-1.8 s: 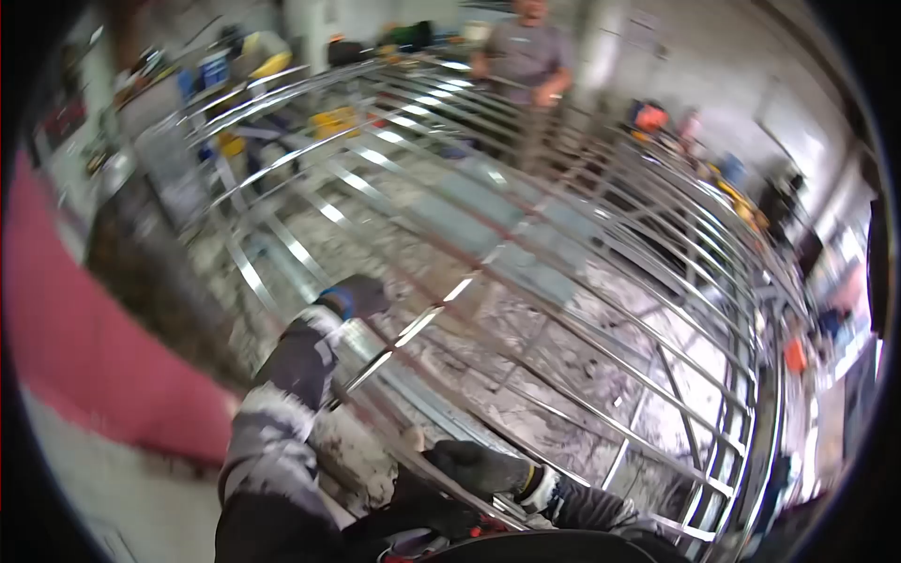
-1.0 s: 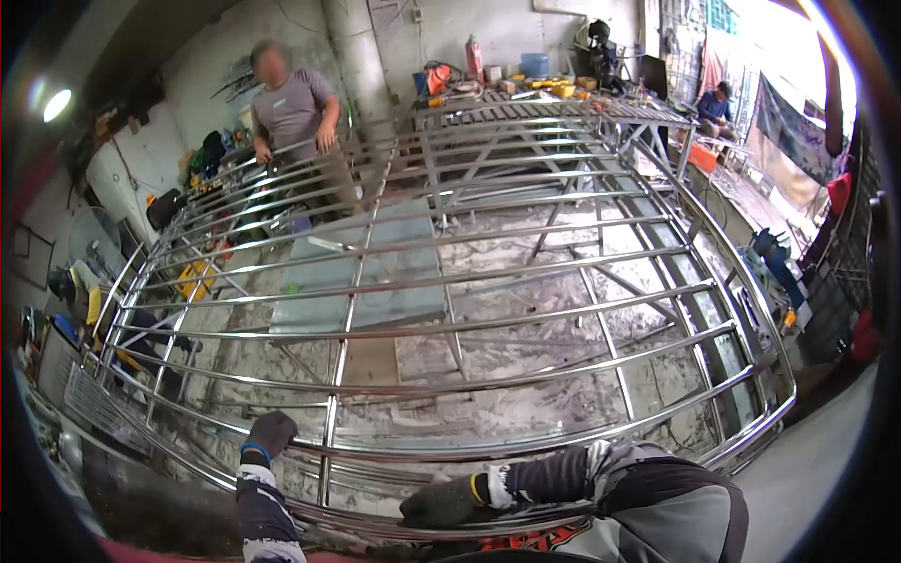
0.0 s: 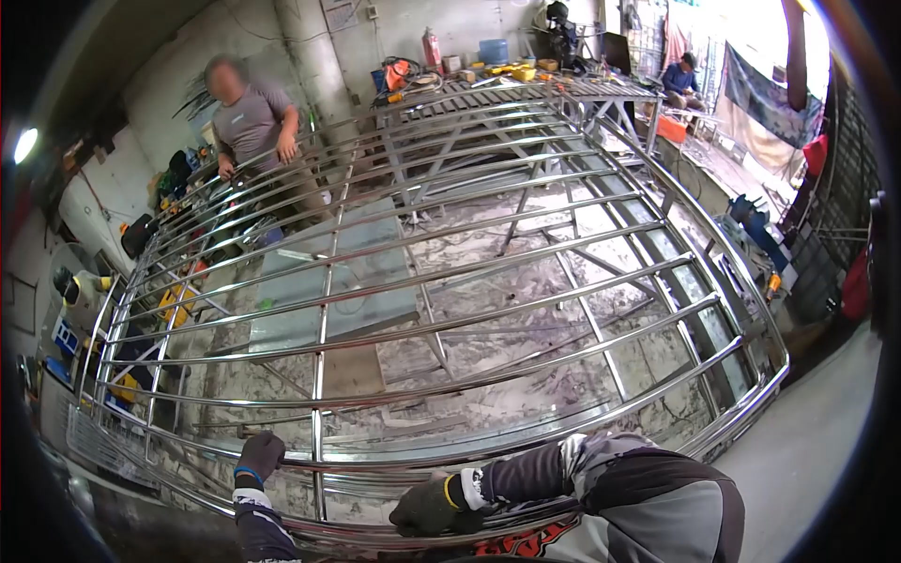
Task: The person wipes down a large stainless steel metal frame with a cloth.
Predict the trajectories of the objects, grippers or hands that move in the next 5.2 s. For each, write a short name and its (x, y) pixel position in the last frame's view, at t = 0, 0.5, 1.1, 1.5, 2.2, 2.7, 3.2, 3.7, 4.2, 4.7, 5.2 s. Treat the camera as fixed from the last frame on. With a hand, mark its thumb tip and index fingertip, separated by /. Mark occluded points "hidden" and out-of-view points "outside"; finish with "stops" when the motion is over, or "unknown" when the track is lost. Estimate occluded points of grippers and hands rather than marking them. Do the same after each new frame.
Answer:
dark wiping cloth: (418, 524) (459, 521) (419, 522) (446, 519) (435, 523) (422, 522) (476, 512) (419, 519) (453, 518) (453, 516) (439, 524)
right hand: (408, 532)/(414, 523) (420, 534)/(421, 538) (397, 533)/(401, 526) (433, 528)/(435, 524) (420, 526)/(418, 530) (405, 532)/(408, 530) (451, 524)/(457, 516) (395, 532)/(396, 520) (444, 533)/(450, 525) (434, 530)/(433, 527) (413, 531)/(414, 533)

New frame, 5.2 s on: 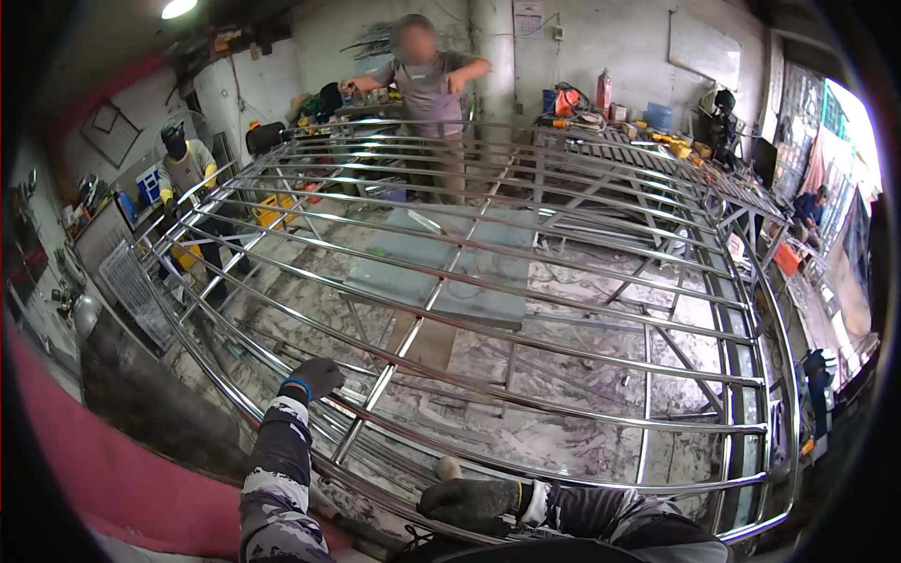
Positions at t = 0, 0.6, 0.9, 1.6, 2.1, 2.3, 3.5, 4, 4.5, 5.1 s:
dark wiping cloth: (458, 517) (460, 516) (462, 519) (452, 513) (454, 513) (456, 512) (434, 503) stops
right hand: (432, 513)/(428, 515) (436, 517)/(444, 518) (431, 511)/(438, 518) (422, 501)/(421, 510) (422, 504)/(426, 514) (425, 507)/(431, 515) (416, 510)/(419, 504) stops

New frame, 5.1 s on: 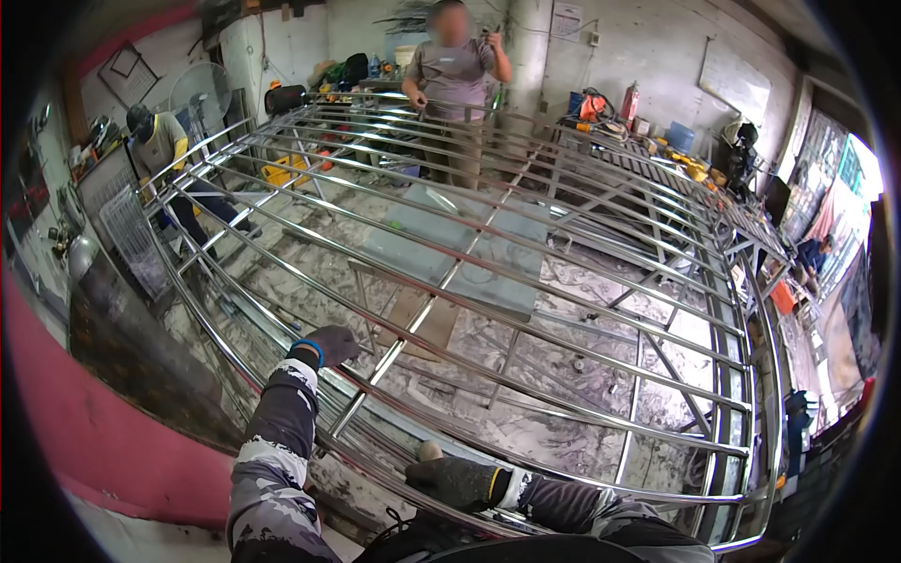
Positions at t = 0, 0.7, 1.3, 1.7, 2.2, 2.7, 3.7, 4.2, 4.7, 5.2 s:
dark wiping cloth: (436, 487) (437, 486) (440, 488) (459, 496) (437, 484) (446, 488) (445, 493) (434, 487) (576, 345) (618, 463)
left hand: (358, 351)/(349, 348) (358, 352)/(349, 349) (361, 353)/(354, 351) (361, 353)/(353, 349) (362, 355)/(356, 353) (362, 357)/(354, 355) (362, 355)/(356, 352) (354, 355)/(343, 350) (432, 262)/(437, 290) (505, 387)/(489, 422)
right hand: (417, 491)/(418, 487) (417, 490)/(420, 486) (414, 489)/(413, 487) (440, 500)/(427, 497) (413, 485)/(410, 483) (430, 492)/(424, 492) (425, 489)/(426, 490) (415, 485)/(421, 483) (590, 306)/(582, 308) (604, 426)/(601, 428)

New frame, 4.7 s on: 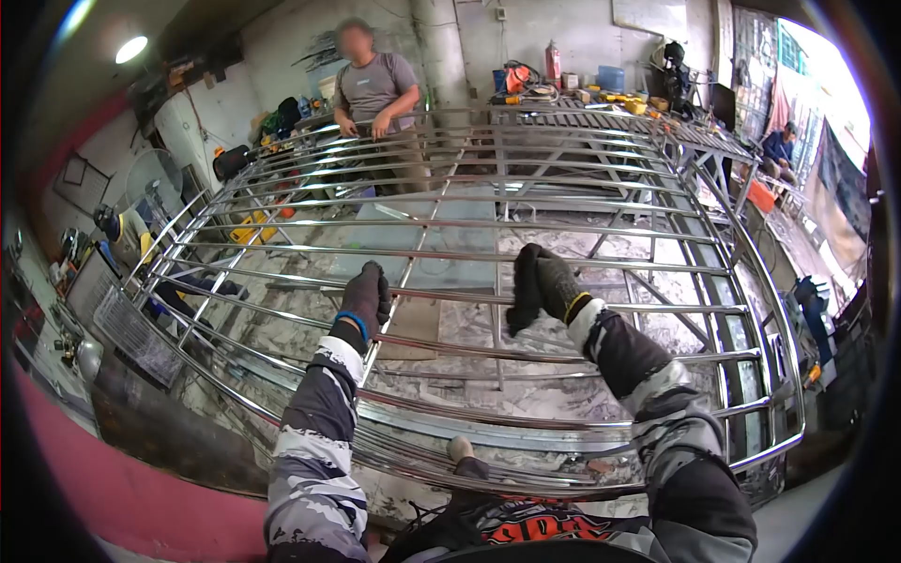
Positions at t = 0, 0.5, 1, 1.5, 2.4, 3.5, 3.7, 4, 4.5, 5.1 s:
dark wiping cloth: (522, 298) (592, 397) (605, 399) (562, 265) (612, 458) (582, 466) (584, 467) (585, 465) (584, 471) (584, 463)
left hand: (370, 265)/(380, 286) (452, 351)/(447, 387) (443, 346)/(434, 375) (427, 242)/(427, 259) (472, 338)/(462, 339) (473, 359)/(461, 358) (474, 359)/(462, 357) (476, 363)/(464, 361) (476, 365)/(464, 361) (474, 367)/(464, 370)
right hand: (523, 259)/(516, 263) (563, 365)/(564, 368) (559, 380)/(556, 382) (539, 223)/(544, 228) (581, 441)/(572, 437) (564, 460)/(569, 463) (562, 459)/(569, 461) (564, 467)/(566, 463) (565, 471)/(567, 464) (570, 463)/(577, 457)

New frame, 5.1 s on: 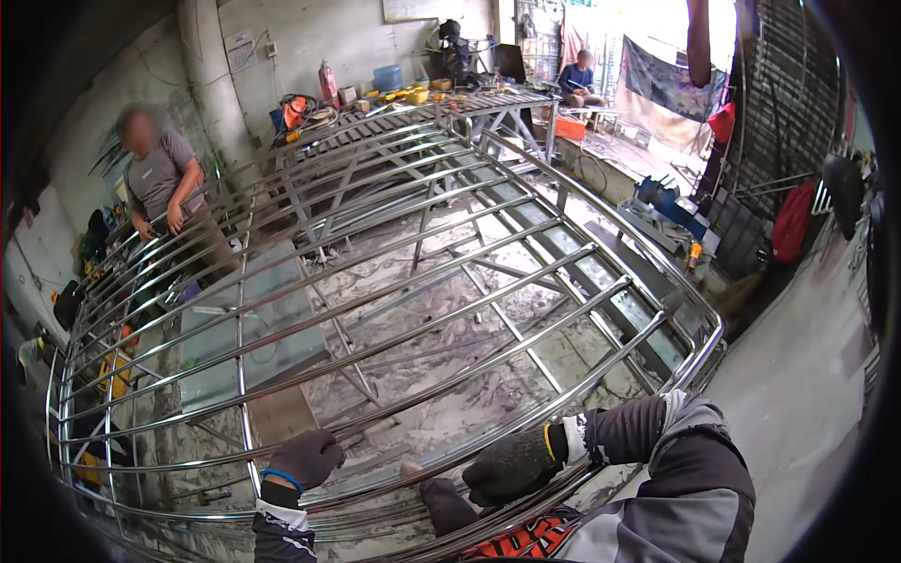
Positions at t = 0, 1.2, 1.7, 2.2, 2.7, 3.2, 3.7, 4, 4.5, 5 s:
left hand: (339, 452)/(334, 456) (342, 452)/(336, 448) (347, 452)/(340, 446) (350, 455)/(343, 447) (353, 458)/(348, 456) (355, 462)/(348, 451) stops

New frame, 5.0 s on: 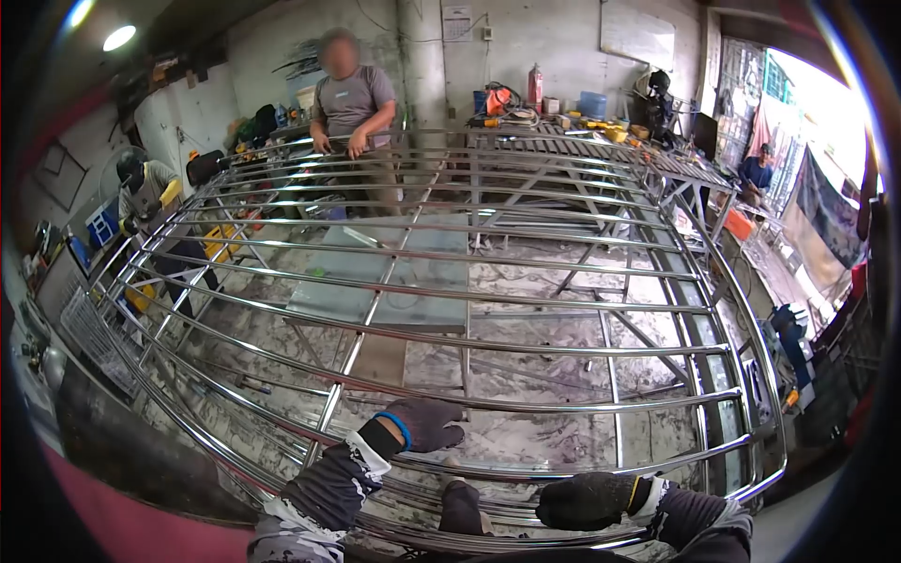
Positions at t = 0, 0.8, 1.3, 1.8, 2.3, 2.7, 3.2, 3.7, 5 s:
dark wiping cloth: (569, 517) (689, 396) (805, 365) (729, 377) (609, 487) (618, 359) (595, 404) (572, 503) (562, 504)
left hand: (462, 435)/(456, 418) (469, 450)/(466, 434) (481, 456)/(476, 440) (480, 453)/(474, 437) (480, 454)/(473, 457) (423, 316)/(424, 310) (470, 375)/(465, 365) (436, 427)/(430, 418) (445, 437)/(439, 425)
right hand: (547, 520)/(551, 514) (698, 355)/(701, 350) (814, 327)/(819, 315) (752, 335)/(753, 324) (575, 459)/(567, 458) (604, 321)/(606, 322) (573, 372)/(563, 373) (542, 492)/(529, 488) (537, 494)/(538, 493)

